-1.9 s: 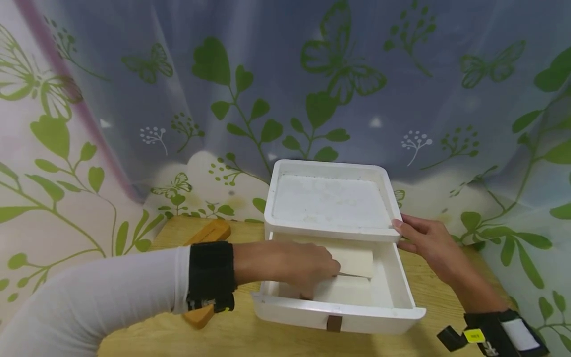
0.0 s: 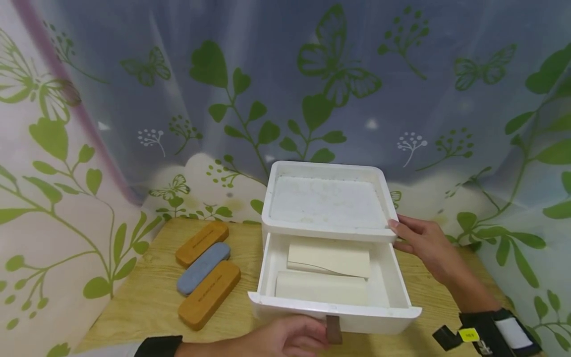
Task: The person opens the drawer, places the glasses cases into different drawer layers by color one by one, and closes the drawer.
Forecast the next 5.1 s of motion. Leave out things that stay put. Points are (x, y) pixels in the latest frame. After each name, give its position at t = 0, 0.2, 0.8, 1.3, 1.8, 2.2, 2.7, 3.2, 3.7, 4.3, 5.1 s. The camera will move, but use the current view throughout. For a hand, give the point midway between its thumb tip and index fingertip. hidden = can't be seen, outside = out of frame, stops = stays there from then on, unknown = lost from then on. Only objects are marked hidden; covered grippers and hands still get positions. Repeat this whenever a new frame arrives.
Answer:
white drawer with brown tab: (333, 292) (333, 292) (332, 291) (332, 289) (331, 285) (331, 279) (331, 270) (330, 256) (328, 249) stops
left hand: (322, 337) (329, 337) (339, 328) (339, 321) (336, 318) (336, 309) (336, 293) (337, 270) (335, 258) (334, 255) (317, 267)

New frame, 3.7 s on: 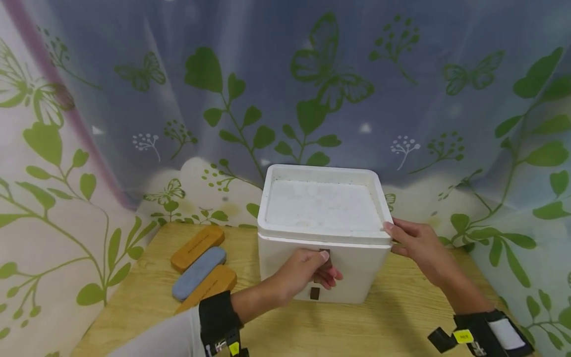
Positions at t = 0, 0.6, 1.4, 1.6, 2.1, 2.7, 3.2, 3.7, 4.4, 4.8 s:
white drawer with brown tab: (321, 275) (321, 275) (321, 275) (321, 275) (321, 275) (320, 274) (320, 276) (321, 278) (321, 285) (322, 292)
left hand: (331, 261) (330, 257) (314, 269) (307, 276) (312, 280) (323, 280) (322, 279) (322, 285) (322, 304) (322, 317)

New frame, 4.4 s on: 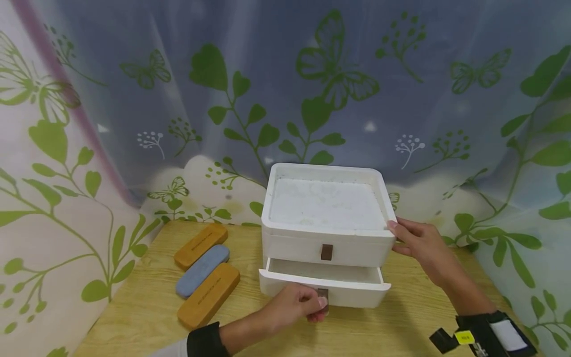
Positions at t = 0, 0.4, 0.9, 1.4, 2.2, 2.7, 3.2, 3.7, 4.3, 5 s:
white drawer with brown tab: (325, 284) (326, 291) (327, 296) (328, 301) (327, 305) stops
left hand: (325, 302) (326, 316) (325, 327) (325, 339) (325, 351) stops

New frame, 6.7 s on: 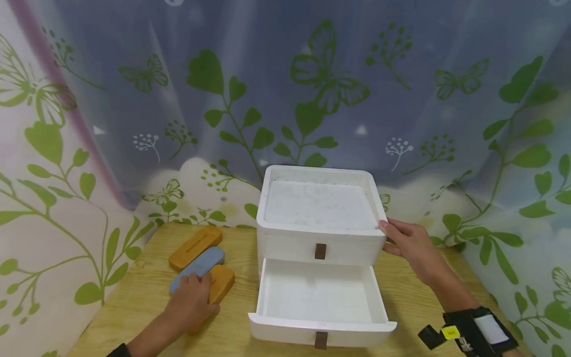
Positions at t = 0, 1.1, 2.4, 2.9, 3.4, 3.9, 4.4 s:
orange glasses case: (206, 295) (212, 293) (218, 283) (229, 281) (250, 278) (270, 278) (287, 278)
left hand: (219, 288) (219, 285) (227, 273) (237, 269) (258, 268) (279, 269) (293, 270)

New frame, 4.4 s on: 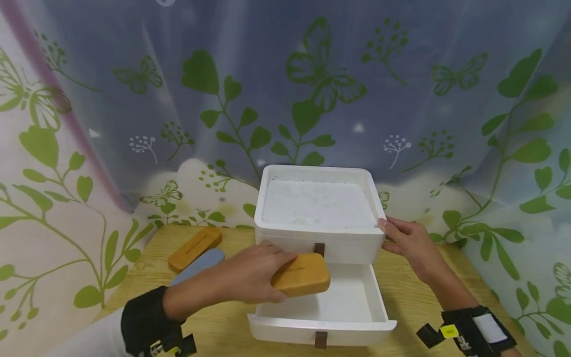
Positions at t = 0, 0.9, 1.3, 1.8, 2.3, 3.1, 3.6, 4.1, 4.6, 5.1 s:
orange glasses case: (285, 279) (308, 287) (310, 288) (311, 290) (312, 286) stops
left hand: (292, 270) (313, 281) (313, 282) (313, 287) (314, 279) (314, 276) (316, 275) (291, 251) (256, 234) (236, 221)

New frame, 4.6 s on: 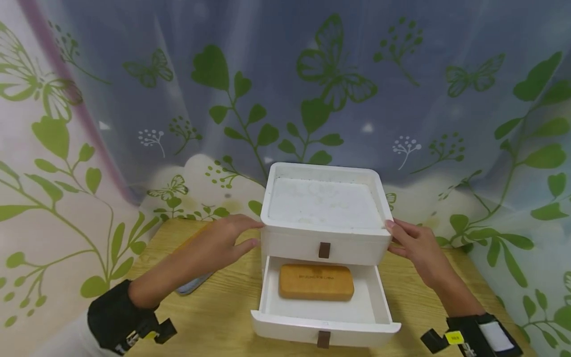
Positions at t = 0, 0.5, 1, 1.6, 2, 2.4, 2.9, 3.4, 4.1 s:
left hand: (262, 231) (242, 218) (228, 214) (215, 217) (211, 220) (207, 226) (208, 229) (208, 233) (208, 244)

